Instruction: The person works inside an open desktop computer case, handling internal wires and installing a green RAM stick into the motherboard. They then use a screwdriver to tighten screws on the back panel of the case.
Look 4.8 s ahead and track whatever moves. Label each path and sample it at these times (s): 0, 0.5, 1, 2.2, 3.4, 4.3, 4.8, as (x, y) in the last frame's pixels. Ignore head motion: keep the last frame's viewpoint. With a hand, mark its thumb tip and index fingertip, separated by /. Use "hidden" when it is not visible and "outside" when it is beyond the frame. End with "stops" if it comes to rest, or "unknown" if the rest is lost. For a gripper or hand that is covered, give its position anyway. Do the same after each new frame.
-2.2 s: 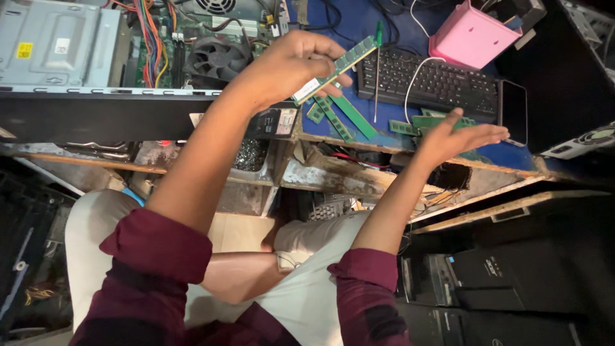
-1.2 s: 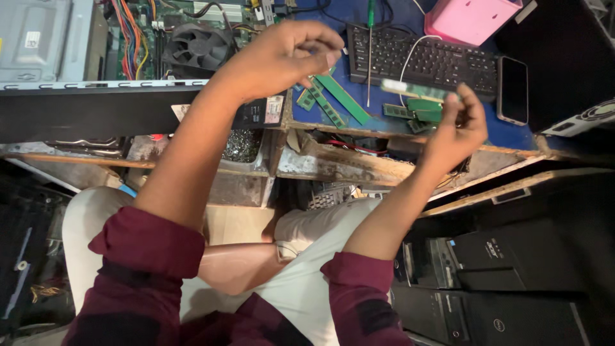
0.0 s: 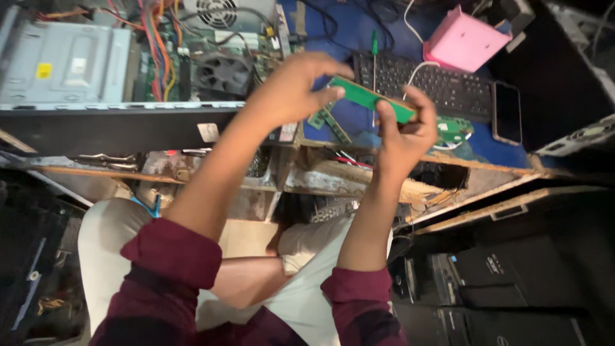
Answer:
green RAM stick: (373, 101) (357, 75) (231, 14) outside (111, 16) (165, 76) (166, 73)
open desktop computer case: (149, 67) (149, 67) (149, 67) (152, 56) (150, 58) (146, 51) (146, 51)
left hand: (342, 96)/(346, 74) (322, 87)/(324, 62) (254, 212)/(264, 201) (6, 29)/outside (19, 36)/outside (16, 36)/outside (12, 32)/outside
right hand: (381, 101)/(404, 89) (392, 88)/(394, 92) (279, 66)/(335, 19) (158, 72)/outside (151, 59)/outside (175, 45)/(164, 38) (176, 42)/(168, 36)

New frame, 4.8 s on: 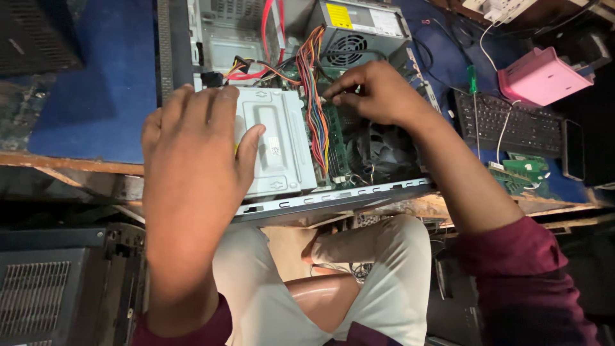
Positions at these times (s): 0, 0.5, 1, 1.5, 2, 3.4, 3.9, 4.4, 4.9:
open desktop computer case: (296, 108) (296, 108) (296, 108) (296, 108) (296, 108) hidden (215, 112) (254, 122) (289, 108)
black power cable with plug: hidden hidden hidden hidden hidden (399, 46) (409, 44) stops
left hand: (260, 132)/(233, 90) (257, 132)/(229, 90) (259, 133)/(232, 92) (265, 129)/(231, 84) (251, 145)/(220, 99) unknown
right hand: (337, 103)/(327, 95) (334, 126)/(331, 98) (347, 169)/(328, 112) (350, 163)/(330, 113) (345, 169)/(330, 113) (416, 59)/(422, 43) (422, 53)/(429, 33) (416, 48)/(424, 32) (420, 48)/(424, 38)

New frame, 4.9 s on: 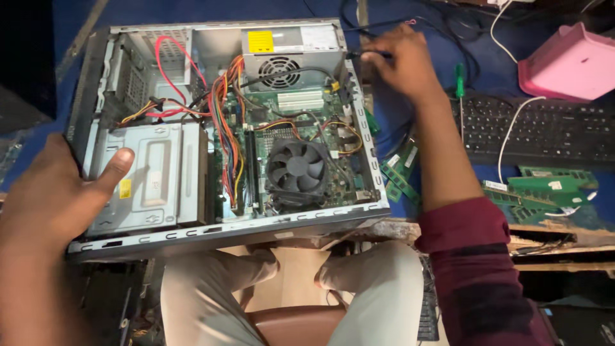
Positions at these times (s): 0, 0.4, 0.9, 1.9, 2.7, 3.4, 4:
open desktop computer case: (226, 139) (224, 139) (221, 147) (196, 255) stops
left hand: (131, 161)/(62, 159) (137, 161)/(63, 160) (96, 137)/(52, 118) outside outside outside outside
right hand: (364, 58)/(366, 47) (371, 51)/(372, 44) (381, 63)/(381, 46) (349, 132)/(378, 93) (331, 139)/(386, 87) (326, 153)/(387, 91) (326, 155)/(384, 89)

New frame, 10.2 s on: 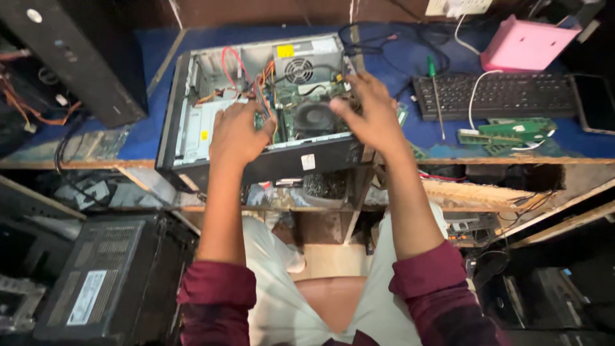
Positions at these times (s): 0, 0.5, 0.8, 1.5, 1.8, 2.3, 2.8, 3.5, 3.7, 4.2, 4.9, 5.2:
left hand: (274, 122)/(261, 110) (280, 126)/(260, 107) (282, 132)/(259, 91) (281, 121)/(270, 109) stops
right hand: (335, 106)/(351, 77) (324, 114)/(346, 79) (342, 102)/(353, 88) (371, 122)/(359, 105) (372, 125)/(362, 106) (374, 125)/(369, 100) stops

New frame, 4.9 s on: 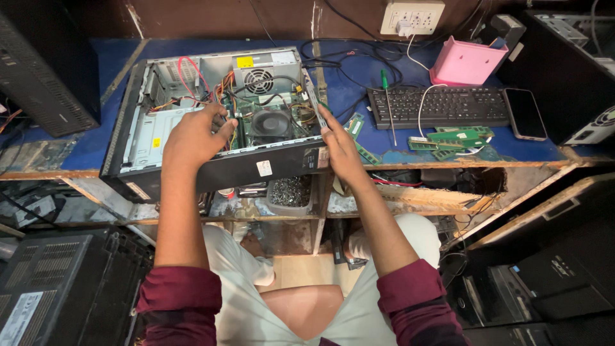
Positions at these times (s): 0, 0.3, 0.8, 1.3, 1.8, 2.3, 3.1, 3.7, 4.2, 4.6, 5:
long screwdriver with green handle: (390, 108) (390, 108) (390, 108) (390, 108) (390, 108) (390, 108) (390, 108) (390, 108) (389, 105) (386, 109) (380, 73)
left hand: (234, 124)/(222, 115) (234, 124)/(222, 116) (233, 124)/(222, 117) (233, 125)/(221, 116) (219, 124)/(221, 114) (222, 122)/(220, 113) (226, 122)/(222, 114) stops
right hand: (325, 131)/(321, 107) (325, 131)/(320, 106) (324, 130)/(320, 106) (325, 130)/(320, 107) (324, 130)/(319, 107) (324, 130)/(319, 106) (324, 131)/(320, 108) (351, 124)/(356, 112) (392, 140)/(400, 129) (387, 131)/(386, 121) (384, 122)/(380, 112)

